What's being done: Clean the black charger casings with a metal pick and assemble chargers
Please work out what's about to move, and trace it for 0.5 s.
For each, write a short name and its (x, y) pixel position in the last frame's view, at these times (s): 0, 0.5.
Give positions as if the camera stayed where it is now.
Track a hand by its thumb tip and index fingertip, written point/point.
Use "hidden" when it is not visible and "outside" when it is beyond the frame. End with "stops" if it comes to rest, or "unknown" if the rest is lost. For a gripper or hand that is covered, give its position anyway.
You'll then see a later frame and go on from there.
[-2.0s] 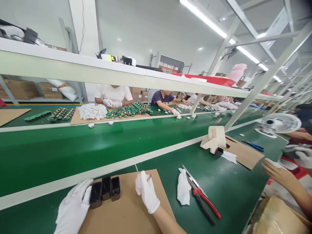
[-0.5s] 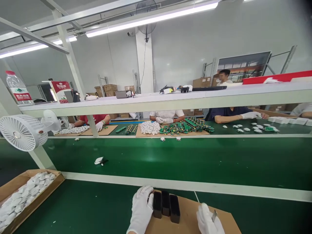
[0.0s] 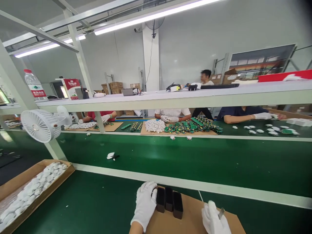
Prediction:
left hand: (153, 190)/(156, 185) (143, 180)/(144, 175)

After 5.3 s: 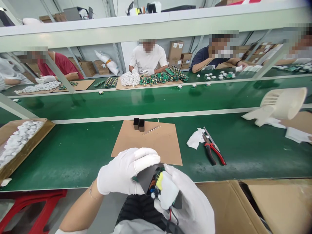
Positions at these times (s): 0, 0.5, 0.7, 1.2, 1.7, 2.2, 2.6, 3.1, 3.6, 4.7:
black charger casing: (148, 178) (148, 178) (148, 178) (149, 174) (149, 168) (134, 145) (94, 124) (103, 133) (103, 132) (139, 149)
charger circuit board with white pad and plug: (165, 189) (166, 188) (166, 187) (158, 178) (151, 176) (110, 146) (89, 130) hidden hidden hidden
left hand: (146, 177)/(160, 161) (146, 178)/(159, 162) (147, 178)/(160, 161) (154, 177)/(162, 157) (155, 177)/(160, 162) (123, 138)/(134, 135) (103, 127)/(95, 120) (105, 135)/(100, 126) (107, 133)/(102, 127) (127, 138)/(143, 140)
right hand: (156, 203)/(168, 178) (161, 197)/(173, 172) (165, 194)/(172, 170) (175, 186)/(171, 149) (159, 165)/(157, 147) (164, 160)/(164, 152) (162, 162)/(162, 154) (160, 162)/(160, 155) (160, 163)/(160, 156) (160, 167)/(159, 160)

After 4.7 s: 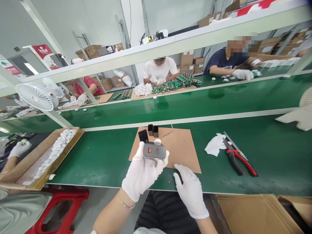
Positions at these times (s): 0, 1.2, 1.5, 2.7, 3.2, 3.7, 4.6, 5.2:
black charger casing: (154, 151) (167, 171) (163, 169) (139, 155) (148, 162) (159, 172) (164, 178) (142, 141)
charger circuit board with white pad and plug: hidden (168, 170) (164, 169) (140, 154) (149, 161) (162, 169) (169, 177) (142, 142)
left hand: (144, 141)/(158, 143) (173, 183)/(169, 157) (164, 171)/(163, 153) (144, 161)/(141, 148) unknown
right hand: (176, 173)/(175, 166) (188, 170)/(179, 162) (184, 162)/(172, 155) unknown

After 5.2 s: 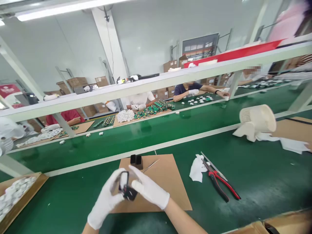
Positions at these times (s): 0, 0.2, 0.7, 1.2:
black charger casing: (122, 182) (116, 150) (124, 145) (130, 142)
charger circuit board with white pad and plug: (124, 181) (125, 170) (127, 152) (128, 141)
left hand: (126, 189)/(123, 169) (119, 145)/(117, 143) unknown
right hand: (134, 184)/(132, 165) (155, 157)/(151, 154) (159, 155)/(160, 153) (155, 158)/(152, 158)

